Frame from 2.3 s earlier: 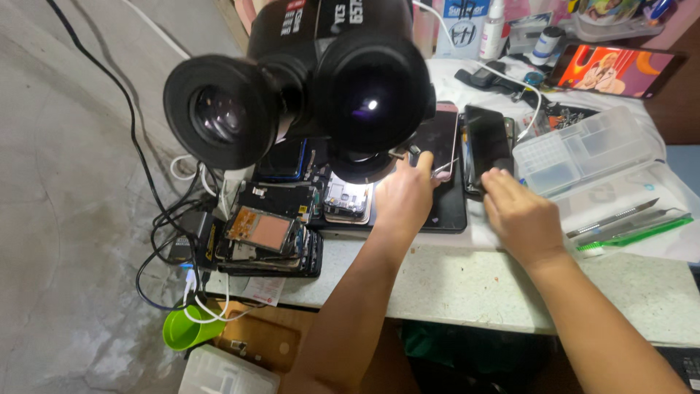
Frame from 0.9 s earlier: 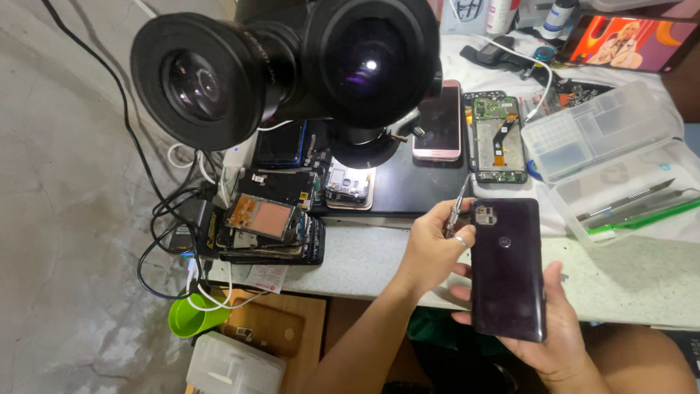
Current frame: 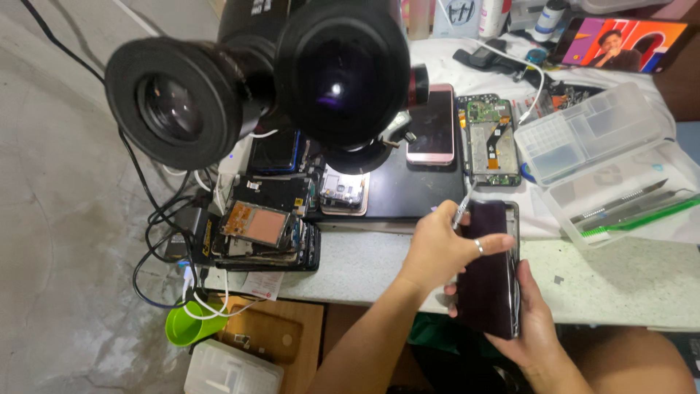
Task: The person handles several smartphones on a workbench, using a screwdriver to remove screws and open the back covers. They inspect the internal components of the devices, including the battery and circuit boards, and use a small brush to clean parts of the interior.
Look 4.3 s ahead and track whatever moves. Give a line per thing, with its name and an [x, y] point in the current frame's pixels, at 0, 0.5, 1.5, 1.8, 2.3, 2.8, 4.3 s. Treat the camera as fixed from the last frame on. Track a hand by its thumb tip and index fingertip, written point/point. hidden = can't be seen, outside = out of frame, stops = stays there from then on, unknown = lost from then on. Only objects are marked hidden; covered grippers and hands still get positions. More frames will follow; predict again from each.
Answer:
dark purple smartphone: [488, 267] [488, 260] [489, 254] [489, 254] [493, 255] [497, 259] [425, 122]
precision screwdriver with red cap: [459, 213] [446, 212] [422, 214] [423, 213] [430, 213] [458, 225] [447, 199]
left hand: [511, 241]/[473, 225] [474, 223]/[461, 216] [436, 214]/[439, 219] [439, 214]/[438, 225] [443, 214]/[445, 228] [478, 241]/[469, 241] [448, 197]/[449, 182]
right hand: [528, 259]/[471, 257] [527, 250]/[469, 241] [535, 250]/[484, 240] [536, 250]/[483, 240] [538, 249]/[480, 237] [540, 257]/[485, 244] [521, 167]/[516, 154]

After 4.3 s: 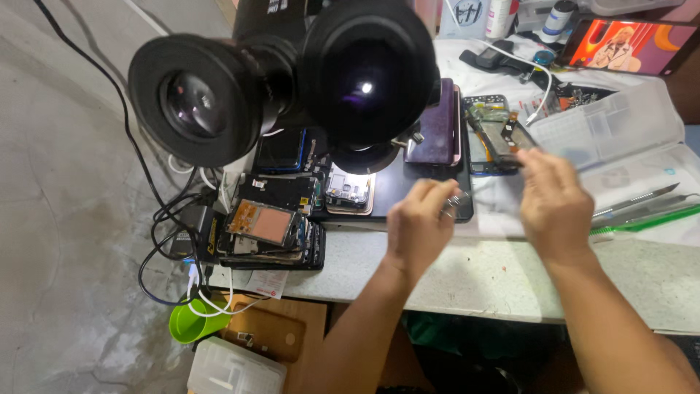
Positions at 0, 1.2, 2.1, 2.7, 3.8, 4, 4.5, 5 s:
opened phone with green circuit board and black flex cable: [506, 142] [470, 231] [488, 255] [495, 254] [492, 265] [490, 266] stops
precision screwdriver with red cap: [453, 200] [417, 247] [405, 244] stops
left hand: [455, 198]/[456, 183] [439, 254]/[452, 242] [428, 247]/[439, 238] [430, 252]/[440, 235] [429, 254]/[440, 239] stops
right hand: [529, 169]/[524, 156] [505, 293]/[505, 275] [540, 270]/[550, 247] [543, 272]/[558, 243] [566, 257]/[567, 256] [567, 258]/[564, 255] [571, 256]/[564, 256] [567, 250]/[570, 256]

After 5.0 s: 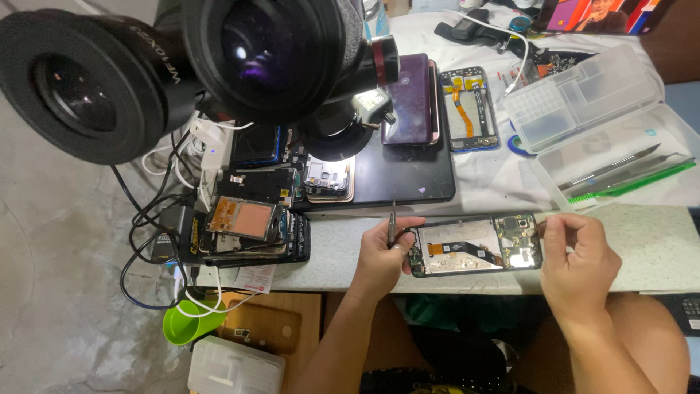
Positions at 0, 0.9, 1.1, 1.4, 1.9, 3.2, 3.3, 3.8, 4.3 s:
precision screwdriver with red cap: [392, 229] [401, 230] [403, 230] [412, 231] [391, 245] [405, 287] [404, 285] [405, 285] [399, 278]
left hand: [412, 236]/[422, 222] [416, 235]/[426, 223] [416, 239]/[428, 228] [415, 238]/[428, 227] [395, 254]/[394, 236] [423, 281]/[426, 260] [425, 280]/[428, 259] [427, 282]/[428, 258] [421, 269]/[424, 259]
right hand: [551, 219]/[555, 225] [558, 260]/[550, 259] [514, 295]/[513, 282] [502, 312]/[488, 291] [489, 283]/[500, 248] [472, 280]/[487, 253] stops

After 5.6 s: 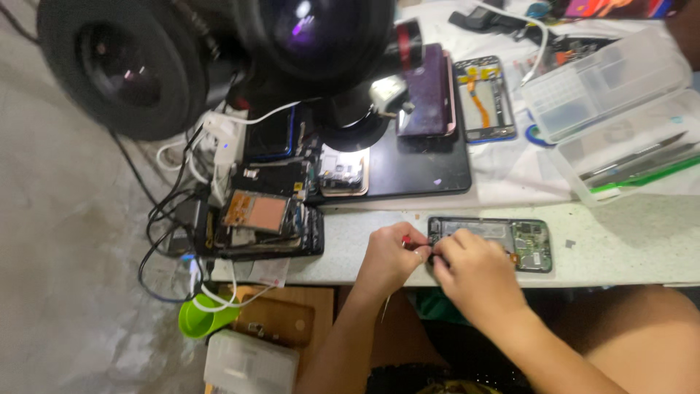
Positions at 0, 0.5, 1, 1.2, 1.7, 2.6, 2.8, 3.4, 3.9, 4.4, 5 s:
precision screwdriver with red cap: [404, 251] [404, 250] [405, 251] [404, 250] [404, 248] [404, 246] [404, 246] [402, 248] [408, 220] [420, 212] [413, 210]
silver metal craft knife: [634, 155] [634, 155] [634, 155] [634, 155] [634, 155] [634, 155] [634, 155] [634, 155] [634, 155] [628, 159] [486, 219]
left hand: [428, 248]/[425, 242] [425, 252]/[424, 248] [427, 252]/[423, 248] [427, 252]/[423, 248] [426, 252]/[422, 246] [428, 250]/[422, 246] [427, 251]/[423, 247] [426, 248]/[423, 244] [431, 228]/[450, 210] [410, 221]/[419, 212] [444, 243]/[441, 217]
right hand: [437, 262]/[444, 257] [434, 259]/[441, 257] [434, 261]/[438, 253] [434, 260]/[439, 254] [433, 267]/[436, 255] [432, 263]/[436, 254] [433, 257]/[439, 254] [616, 228]/[612, 237] outside [661, 142]/[656, 135] [539, 218]/[538, 206]

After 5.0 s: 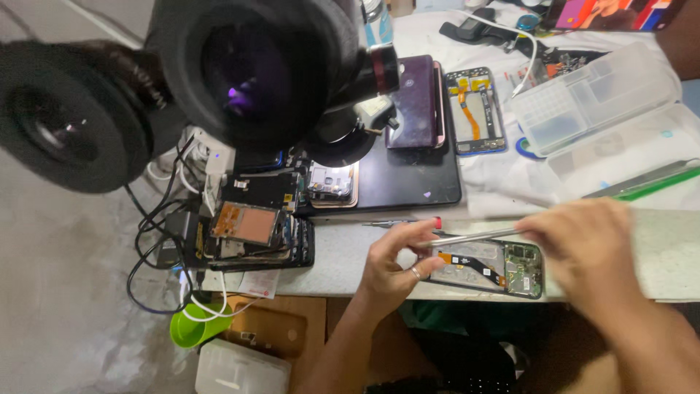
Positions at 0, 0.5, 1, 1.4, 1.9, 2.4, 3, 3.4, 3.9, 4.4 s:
silver metal craft knife: [472, 238] [374, 273] [404, 303] [405, 308] [412, 313] [413, 312] [396, 319] [411, 315] [399, 312] [392, 299]
left hand: [435, 258]/[431, 231] [378, 281]/[380, 273] [400, 328]/[404, 314] [402, 333]/[405, 318] [410, 342]/[414, 328] [412, 341]/[416, 328] [403, 326]/[398, 314] [412, 329]/[407, 316] [398, 319]/[397, 311] [380, 302]/[387, 299]
right hand: [529, 233]/[528, 222] [450, 285]/[452, 261] [454, 280]/[454, 257] [454, 281]/[453, 257] [454, 282]/[441, 260] stops

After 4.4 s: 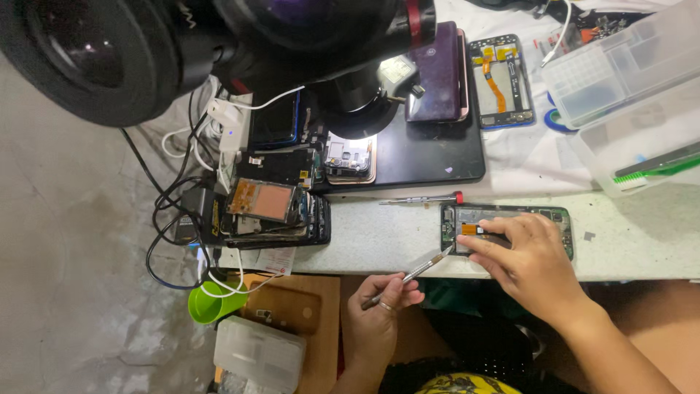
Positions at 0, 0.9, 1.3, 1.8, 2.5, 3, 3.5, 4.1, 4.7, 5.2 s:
silver metal craft knife: [409, 277] [394, 275] [395, 240] [402, 221] [391, 221] stops
left hand: [396, 280]/[404, 278] [391, 290]/[391, 279] [389, 261]/[401, 241] [388, 242]/[396, 225] [447, 258]/[447, 235] [451, 251]/[457, 232] [454, 230]/[460, 219] [454, 231]/[459, 214] [442, 230]/[443, 218] [442, 234]/[442, 225]
right hand: [473, 260]/[461, 238] [482, 259]/[454, 240] [479, 259]/[458, 242] [479, 260]/[460, 243] [479, 259]/[462, 244] [478, 259]/[466, 242] [475, 260]/[470, 240] [473, 262]/[465, 243] [460, 247]/[463, 239] [467, 248]/[465, 236]

